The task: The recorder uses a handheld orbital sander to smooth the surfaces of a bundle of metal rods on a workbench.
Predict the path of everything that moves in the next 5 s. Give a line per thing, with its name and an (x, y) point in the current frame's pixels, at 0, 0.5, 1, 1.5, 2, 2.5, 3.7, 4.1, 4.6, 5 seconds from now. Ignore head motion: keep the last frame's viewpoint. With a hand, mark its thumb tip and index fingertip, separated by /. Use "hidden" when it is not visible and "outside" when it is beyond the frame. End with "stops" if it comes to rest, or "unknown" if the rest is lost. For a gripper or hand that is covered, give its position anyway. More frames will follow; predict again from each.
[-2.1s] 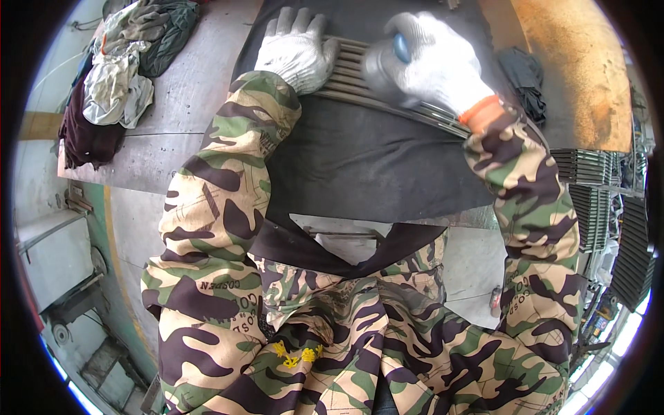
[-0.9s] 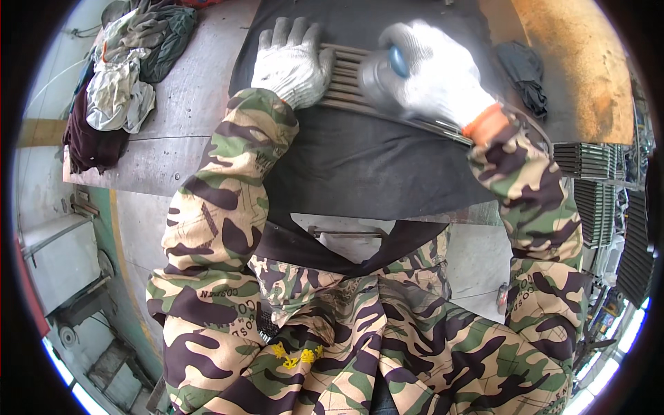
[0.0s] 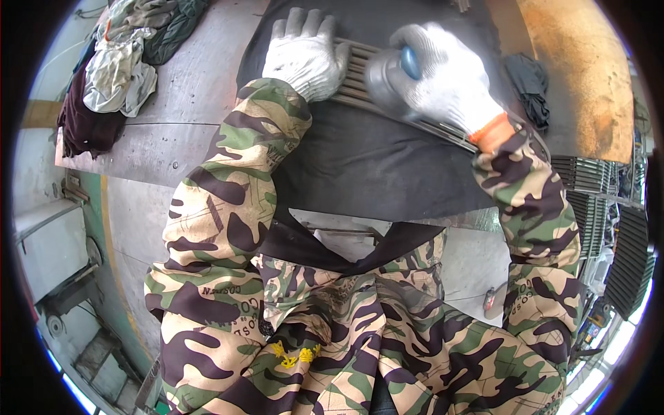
blue orbital sander: (396, 75) (397, 66) (394, 73) (422, 72) (439, 96) (461, 92) (541, 113) (538, 121) (534, 112) (534, 115)
bundle of metal rods: (360, 79) (361, 84) (362, 82) (379, 89) (380, 93) (378, 85) (367, 58) (353, 59) stops
large black cloth: (370, 140) (370, 140) (370, 140) (370, 140) (370, 140) (370, 140) (370, 140) (369, 98) (382, 98) (382, 98)
left hand: (341, 43)/(331, 21) (338, 45)/(328, 23) (342, 45)/(331, 21) (327, 52)/(321, 30) (365, 76)/(363, 42) (367, 118)/(377, 44) (381, 88)/(361, 23) (444, 187)/(459, 134) (454, 103)/(433, 48) (449, 87)/(433, 44)
right hand: (395, 63)/(398, 38) (398, 56)/(403, 35) (392, 63)/(394, 40) (431, 68)/(429, 43) (443, 90)/(446, 76) (463, 93)/(465, 64) (546, 109)/(553, 89) (544, 117)/(551, 97) (538, 109)/(547, 89) (538, 111)/(547, 92)

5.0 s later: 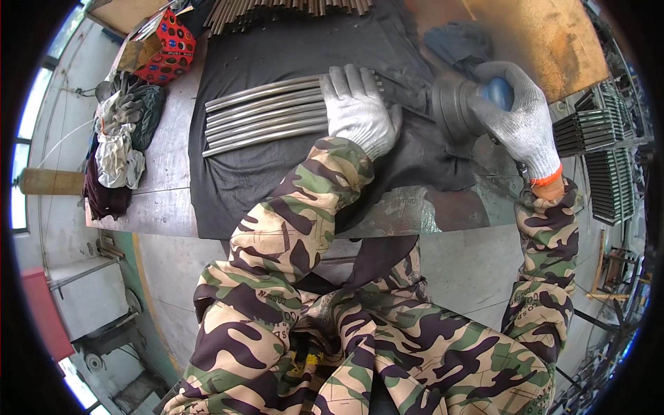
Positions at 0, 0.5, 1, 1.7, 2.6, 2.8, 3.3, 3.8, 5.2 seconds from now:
blue orbital sander: (473, 105) (469, 106) (460, 72) (376, 77) (365, 76) (370, 81) (368, 79) (362, 78) (326, 81)
bundle of metal rods: (298, 110) (301, 110) (298, 105) (303, 99) (302, 106) (299, 102) (306, 109) (306, 104) (312, 107)
left hand: (393, 105)/(365, 70) (394, 94)/(371, 68) (328, 96)/(303, 62) (322, 84)/(308, 59) (322, 95)/(305, 67) (320, 87)/(304, 61) (328, 97)/(312, 66) (275, 93)/(251, 66) (269, 91)/(251, 72)
right hand: (475, 99)/(483, 75) (470, 98)/(479, 71) (462, 62)/(470, 42) (378, 65)/(378, 41) (366, 67)/(363, 47) (371, 69)/(364, 50) (368, 64)/(371, 50) (359, 67)/(361, 46) (317, 75)/(319, 50)

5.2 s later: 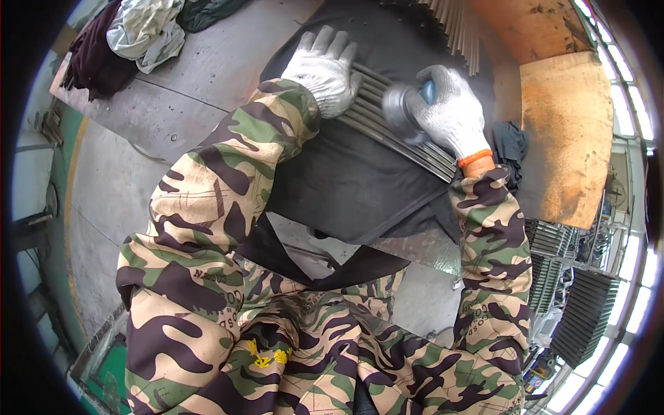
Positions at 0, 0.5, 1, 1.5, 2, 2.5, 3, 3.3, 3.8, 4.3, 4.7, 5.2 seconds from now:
blue orbital sander: (413, 104) (400, 99) (397, 104) (396, 106) (395, 111) (400, 98) (387, 115) (385, 110) (388, 97) (388, 99) (394, 101) (393, 122)
bundle of metal rods: (373, 110) (361, 113) (360, 111) (358, 109) (358, 108) (361, 115) (352, 103) (349, 103) (353, 105) (354, 111) stops
left hand: (353, 71)/(348, 41) (343, 85)/(348, 53) unknown
right hand: (413, 95)/(424, 76) (400, 88)/(411, 72) (396, 90)/(409, 73) (396, 94)/(409, 76) (395, 98)/(407, 80) (403, 85)/(416, 69) (387, 101)/(400, 82) (384, 98)/(397, 78) (388, 89)/(399, 70) (389, 85)/(403, 67) (400, 87)/(412, 73) (398, 109)/(414, 98)

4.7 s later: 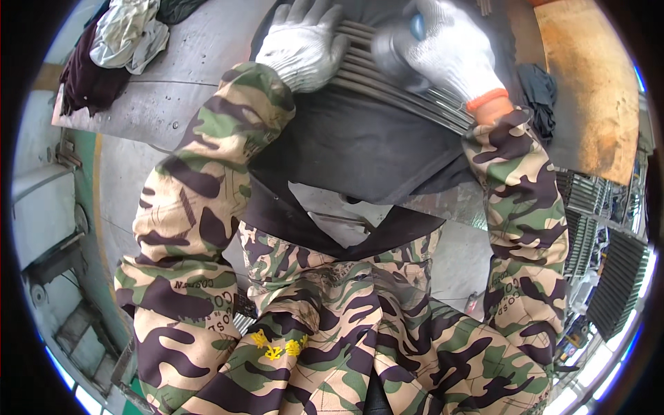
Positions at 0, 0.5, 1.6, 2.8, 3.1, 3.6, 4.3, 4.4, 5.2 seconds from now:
blue orbital sander: (403, 44) (410, 67) (468, 78) (459, 87) (446, 81) (418, 56) (436, 64) (447, 76) (472, 105)
bundle of metal rods: (365, 63) (370, 62) (383, 74) (387, 86) (382, 86) (379, 84) (385, 91) (379, 86) (377, 96)
left hand: (338, 37)/(330, 6) (344, 31)/(348, 7) (327, 34)/(330, 6) (328, 51)/(340, 21) (329, 53)/(340, 22) (336, 50)/(342, 20) (331, 53)/(335, 20) (328, 48)/(334, 17) (321, 53)/(328, 24)
right hand: (406, 27)/(417, 11) (408, 52)/(425, 38) (470, 63)/(478, 51) (460, 74)/(466, 59) (447, 71)/(451, 50) (424, 53)/(421, 29) (437, 49)/(436, 42) (451, 66)/(451, 50) (471, 100)/(478, 81)

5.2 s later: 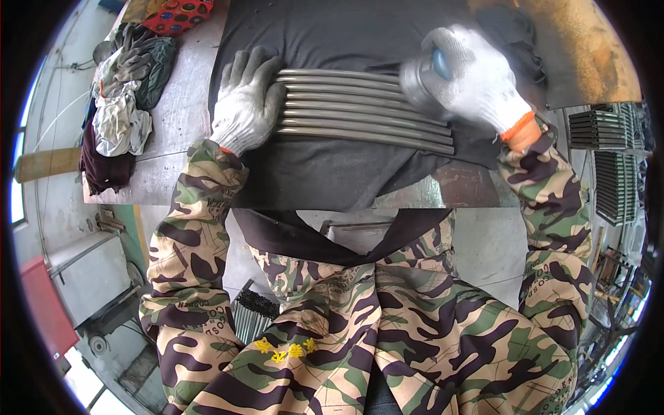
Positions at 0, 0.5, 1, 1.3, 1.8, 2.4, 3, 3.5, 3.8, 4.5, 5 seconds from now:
blue orbital sander: (428, 77) (422, 75) (544, 58) (530, 87) (544, 103) (509, 78) (518, 68) stops
bundle of metal rods: (338, 105) (330, 94) (310, 93) (326, 99) (326, 99) (326, 99) (319, 103) (314, 113) (314, 118) (326, 106) (323, 101)
large black cloth: (340, 143) (340, 143) (319, 50) (306, 55) (336, 61) stops
left hand: (279, 84)/(275, 56) (291, 71)/(283, 43) (389, 113)/(376, 67) (473, 137)/(471, 89) (477, 184)/(472, 172) (475, 221)/(487, 178) (300, 123)/(279, 65) (298, 136)/(262, 72) (307, 139)/(261, 79) (293, 137)/(258, 74) (287, 137)/(247, 79)
right hand: (433, 70)/(432, 47) (429, 63)/(431, 47) (544, 49)/(548, 34) (532, 79)/(539, 66) (546, 96)/(552, 86) (509, 62)/(513, 50) (439, 85)/(433, 56) (472, 112)/(470, 79) (484, 111)/(489, 81) (442, 90)/(444, 55) (447, 115)/(455, 75)

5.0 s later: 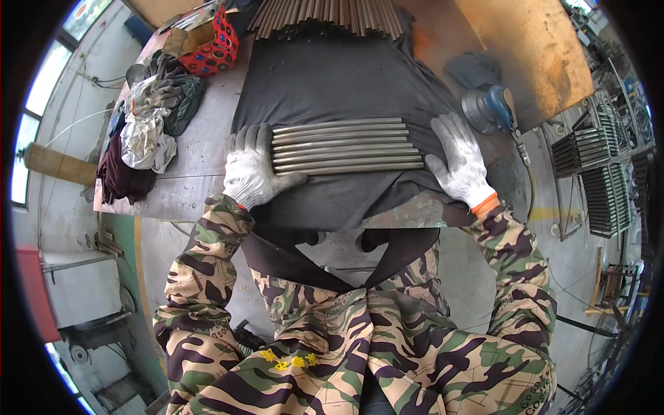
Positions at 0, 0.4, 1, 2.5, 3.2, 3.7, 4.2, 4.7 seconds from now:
bundle of metal rods: (332, 147) (333, 146) (338, 142) (319, 131) (323, 141) (320, 138) (307, 141) (309, 136)
large black cloth: (337, 112) (337, 112) (337, 112) (334, 158) (327, 145) stops
left hand: (300, 176)/(270, 124) (311, 177)/(285, 124) (366, 167)/(376, 119) (321, 223)/(327, 202) (334, 181)/(317, 116) (330, 165)/(305, 110) (280, 171)/(252, 122) (281, 163)/(263, 110)
right hand: (432, 157)/(437, 122) (420, 167)/(422, 132) (409, 164)/(410, 134) (425, 185)/(415, 177) (424, 149)/(417, 126) (439, 140)/(442, 112) (379, 139)/(377, 102) (378, 129)/(378, 97)

